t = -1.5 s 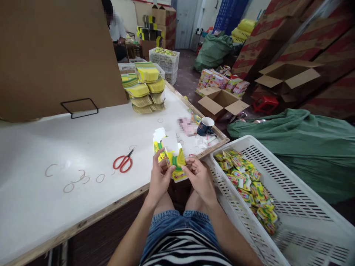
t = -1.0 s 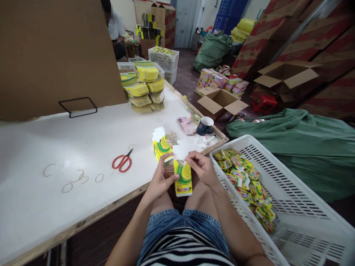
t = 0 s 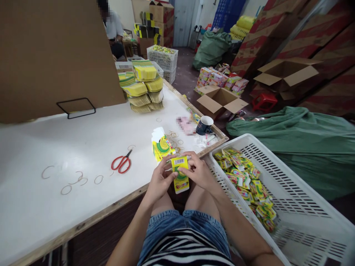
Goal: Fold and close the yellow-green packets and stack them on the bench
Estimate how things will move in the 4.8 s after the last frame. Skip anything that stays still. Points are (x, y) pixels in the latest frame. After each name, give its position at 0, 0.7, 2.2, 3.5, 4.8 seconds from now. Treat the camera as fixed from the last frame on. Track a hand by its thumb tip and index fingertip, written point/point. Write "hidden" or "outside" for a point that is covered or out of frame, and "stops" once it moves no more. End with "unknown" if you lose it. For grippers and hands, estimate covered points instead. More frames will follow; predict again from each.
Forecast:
yellow-green packet: (180, 174) (191, 171) hidden hidden hidden
yellow-green packet: (163, 146) (163, 146) (171, 163) (188, 175) (228, 149)
left hand: (181, 172)/(177, 157) (185, 169)/(181, 155) (168, 162)/(172, 156) (184, 174)/(182, 160) (177, 163)/(174, 150)
right hand: (181, 169)/(180, 157) (198, 160)/(195, 155) (177, 167)/(177, 168) (196, 161)/(191, 158) (219, 153)/(219, 148)

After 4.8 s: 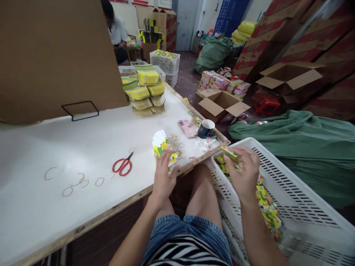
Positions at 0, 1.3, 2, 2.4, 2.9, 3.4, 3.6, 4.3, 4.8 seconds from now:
yellow-green packet: (165, 149) (179, 164) (188, 181) (186, 175) (188, 177) (202, 161) (226, 159) hidden hidden
yellow-green packet: hidden hidden (165, 149) (165, 149) (165, 149) (165, 149) (165, 149) (173, 157) (179, 169)
left hand: (178, 166)/(175, 153) (176, 166)/(167, 155) (186, 182)/(179, 160) (186, 177)/(182, 161) (188, 177)/(184, 160) (167, 160)/(143, 145) (148, 147)/(129, 132) (167, 162)/(165, 150) (176, 168)/(180, 163)
right hand: (220, 158)/(221, 152) (184, 168)/(185, 171) (192, 166)/(190, 162) (190, 169)/(186, 160) (188, 171)/(186, 160) (210, 159)/(208, 152) (222, 154)/(219, 148) (182, 160)/(183, 159) (184, 170)/(184, 168)

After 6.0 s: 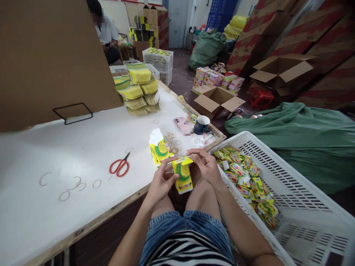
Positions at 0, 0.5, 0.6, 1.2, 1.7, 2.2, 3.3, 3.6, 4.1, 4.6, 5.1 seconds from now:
yellow-green packet: (183, 174) (182, 173) (181, 173) (209, 150) hidden hidden hidden hidden hidden hidden hidden
yellow-green packet: (160, 149) (160, 149) (160, 149) (160, 149) (164, 150) (177, 164) (175, 164) (177, 164) (170, 150) (173, 153) (175, 158)
left hand: (182, 175)/(178, 160) (182, 173)/(179, 157) (182, 173)/(178, 157) (175, 165)/(174, 153) (168, 163)/(168, 153) (172, 163)/(175, 158) (170, 165)/(174, 164) (170, 161)/(172, 169) (160, 147)/(161, 156) (162, 151)/(164, 158) (163, 152)/(163, 154)
right hand: (191, 157)/(187, 154) (183, 167)/(181, 157) (182, 167)/(180, 157) (208, 152)/(206, 146) (173, 153)/(174, 153) (182, 164)/(182, 162) (179, 167)/(181, 167) (180, 166)/(181, 167) (178, 154)/(178, 156) (179, 153)/(181, 152) (183, 155)/(184, 155)

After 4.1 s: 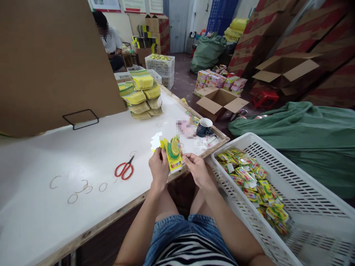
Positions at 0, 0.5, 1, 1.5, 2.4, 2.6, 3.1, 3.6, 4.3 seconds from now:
yellow-green packet: (174, 153) (176, 156) (178, 161) (178, 167) (191, 183) (192, 179) (192, 175) (194, 177) (272, 191)
left hand: (163, 151)/(164, 159) (166, 154)/(168, 161) (166, 155)/(167, 157) (175, 164)/(180, 159) (187, 180)/(183, 166) (188, 179)/(181, 159) (189, 176)/(186, 162) (193, 177)/(189, 163) (171, 166)/(166, 154)
right hand: (182, 157)/(182, 159) (182, 156)/(184, 155) (186, 158)/(187, 157) (182, 165)/(182, 161) (192, 165)/(190, 169) (193, 163)/(191, 155) (191, 172)/(190, 159) (194, 166)/(190, 161) (179, 155)/(180, 155)

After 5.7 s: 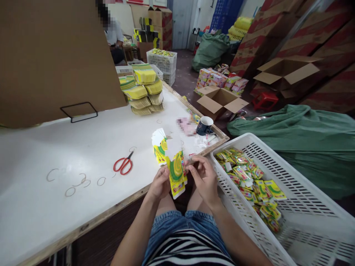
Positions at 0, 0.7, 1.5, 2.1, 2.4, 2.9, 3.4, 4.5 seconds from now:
yellow-green packet: (177, 173) (182, 174) (183, 171) (191, 179) (188, 173) (189, 174) (204, 161) hidden
yellow-green packet: hidden (164, 148) (164, 148) (164, 148) (164, 148) (164, 148) (164, 148) (172, 164)
left hand: (170, 171)/(181, 168) (179, 168)/(185, 163) (179, 169)/(172, 153) (187, 176)/(182, 159) (185, 174)/(184, 161) (187, 173)/(185, 160) (183, 167)/(181, 154) (169, 163)/(175, 156)

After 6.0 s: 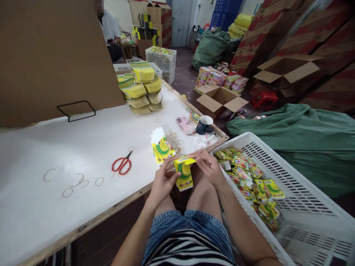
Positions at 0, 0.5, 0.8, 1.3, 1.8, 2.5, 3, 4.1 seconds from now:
yellow-green packet: (163, 147) (163, 147) (163, 147) (164, 150) (168, 156) (176, 165) (183, 182) (182, 176)
left hand: (183, 173)/(179, 159) (184, 173)/(180, 158) (188, 175)/(184, 159) (170, 163)/(167, 152) (164, 162)/(165, 151) (174, 167)/(163, 154) (182, 180)/(176, 159) (182, 174)/(180, 159)
right hand: (192, 161)/(186, 159) (185, 167)/(182, 156) (189, 162)/(184, 157) (195, 150)/(195, 144) (181, 159)/(181, 156) (181, 170)/(183, 171) (188, 165)/(185, 169) (184, 169)/(183, 160)

